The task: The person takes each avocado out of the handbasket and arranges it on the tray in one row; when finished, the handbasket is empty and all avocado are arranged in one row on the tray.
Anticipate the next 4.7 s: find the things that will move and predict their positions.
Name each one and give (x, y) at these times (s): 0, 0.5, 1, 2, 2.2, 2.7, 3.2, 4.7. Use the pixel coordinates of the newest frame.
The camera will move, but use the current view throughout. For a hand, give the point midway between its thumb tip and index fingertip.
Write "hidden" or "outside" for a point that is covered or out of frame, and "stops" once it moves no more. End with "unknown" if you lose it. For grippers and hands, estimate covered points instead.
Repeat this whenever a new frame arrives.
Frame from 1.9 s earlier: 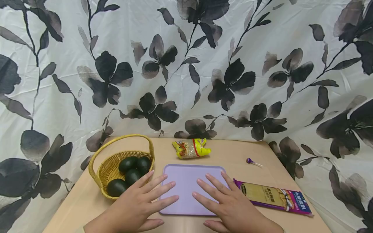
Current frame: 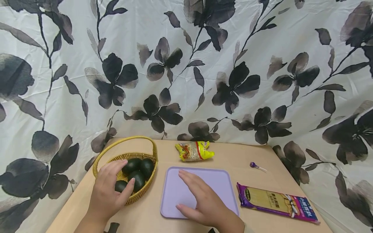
left hand: (127, 172) (112, 169) (101, 165) (95, 165) (94, 165) (93, 168) (94, 170) (95, 172)
right hand: (177, 191) (172, 187) (169, 183) (159, 180) (157, 178) (152, 177) (142, 176) (128, 180)

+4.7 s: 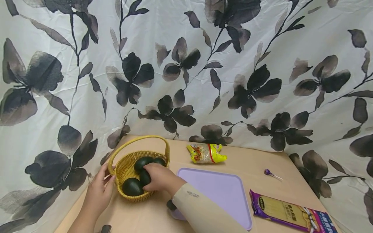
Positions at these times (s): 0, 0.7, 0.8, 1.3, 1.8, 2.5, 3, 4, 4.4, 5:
dark green avocado: (145, 178) (145, 178) (145, 178) (145, 177) (146, 173) (152, 168) (160, 169) (178, 175) (183, 180) (183, 185)
right hand: (141, 179) (143, 184) (142, 184) (143, 183) (141, 174) (145, 168) (154, 169) (173, 175) (176, 181) (179, 185)

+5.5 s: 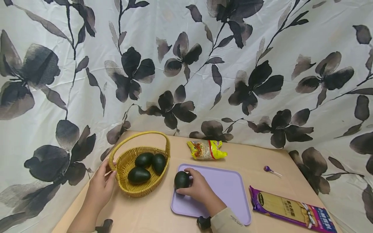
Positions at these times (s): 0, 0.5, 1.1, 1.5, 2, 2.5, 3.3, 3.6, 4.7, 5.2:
right hand: (178, 182) (180, 179) (178, 172) (173, 168) (164, 167) (155, 168) (143, 170) (137, 171) (129, 178) (129, 176)

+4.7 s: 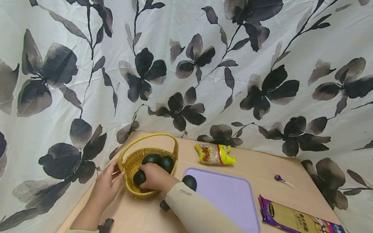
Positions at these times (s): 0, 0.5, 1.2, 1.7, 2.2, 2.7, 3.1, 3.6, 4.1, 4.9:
dark green avocado: (142, 177) (142, 176) (148, 170) (153, 170) (161, 173) (170, 178) (177, 181) (187, 181) (197, 179) (206, 182)
right hand: (137, 179) (136, 177) (142, 171) (147, 170) (155, 173) (164, 178) (170, 182) (183, 180) (193, 179) (202, 179)

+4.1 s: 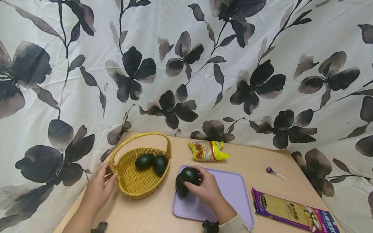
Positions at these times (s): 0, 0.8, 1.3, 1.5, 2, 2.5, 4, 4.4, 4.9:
dark green avocado: (190, 177) (199, 179) (199, 182) (199, 183) (199, 184) (199, 185) hidden hidden hidden
right hand: (186, 176) (195, 176) (194, 179) (196, 182) (195, 182) (198, 181) (165, 163) (159, 162) (150, 163)

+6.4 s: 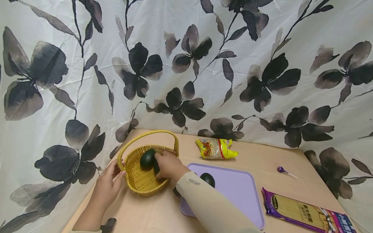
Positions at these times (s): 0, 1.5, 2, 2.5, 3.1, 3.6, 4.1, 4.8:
dark green avocado: (159, 165) (166, 162) (172, 164) (185, 167) (200, 172) (215, 174) (224, 178) (225, 188)
right hand: (154, 167) (159, 162) (165, 165) (179, 167) (194, 171) (209, 174) (218, 178) (220, 188)

